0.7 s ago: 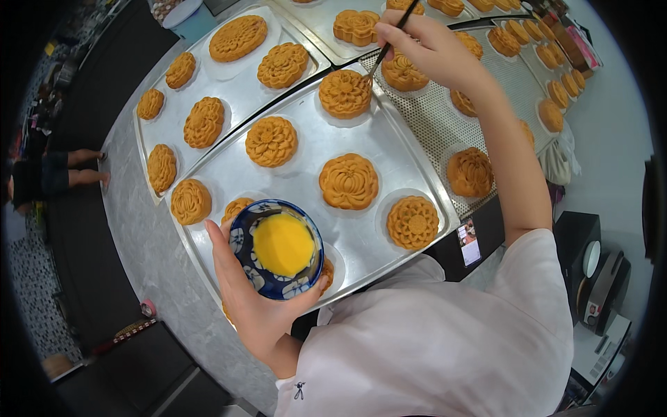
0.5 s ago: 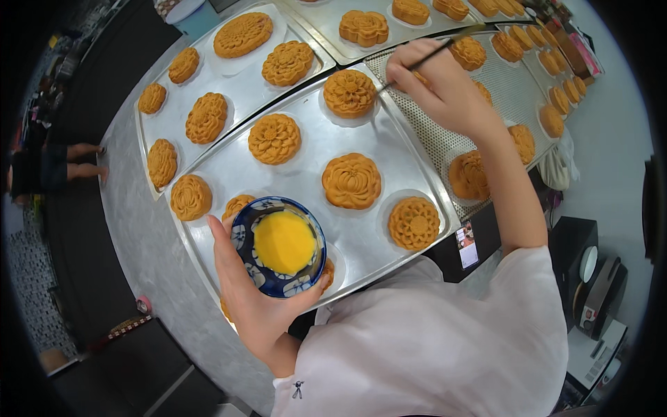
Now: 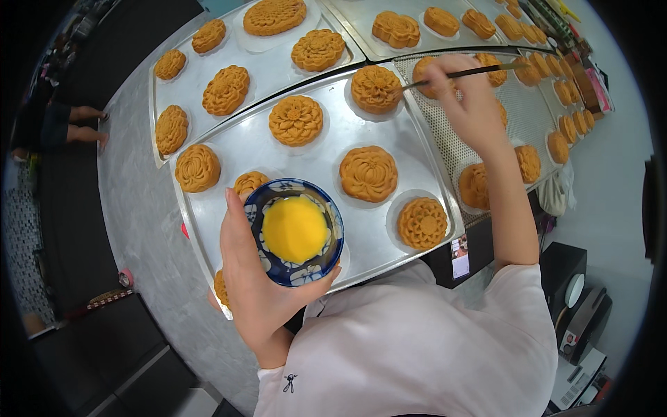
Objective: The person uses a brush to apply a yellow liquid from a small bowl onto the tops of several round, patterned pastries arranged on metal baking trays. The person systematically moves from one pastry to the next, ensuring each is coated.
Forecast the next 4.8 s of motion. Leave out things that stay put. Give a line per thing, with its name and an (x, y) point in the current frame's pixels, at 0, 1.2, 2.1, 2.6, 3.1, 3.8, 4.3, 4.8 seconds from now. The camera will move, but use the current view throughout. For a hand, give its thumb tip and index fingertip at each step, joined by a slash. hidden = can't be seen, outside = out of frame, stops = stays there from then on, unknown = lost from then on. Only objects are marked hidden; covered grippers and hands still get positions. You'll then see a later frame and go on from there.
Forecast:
blue and white ceramic bowl: (293, 231) (289, 233) (287, 235) (289, 237) (287, 238) (286, 238) (294, 236) (307, 255)
thin black brush: (461, 73) (349, 32) (406, 38) (390, 31) (385, 24) (380, 22) (438, 38) (441, 68)
left hand: (325, 266)/(225, 188) (327, 264)/(223, 189) (323, 265)/(220, 192) (327, 267)/(217, 195) (325, 269)/(216, 197) (322, 268)/(214, 197) (332, 266)/(227, 193) (352, 278)/(237, 225)
right hand: (428, 76)/(428, 75) (333, 41)/(344, 42) (386, 43)/(391, 51) (374, 34)/(378, 46) (365, 34)/(368, 39) (364, 29)/(366, 35) (407, 50)/(412, 55) (411, 77)/(410, 78)

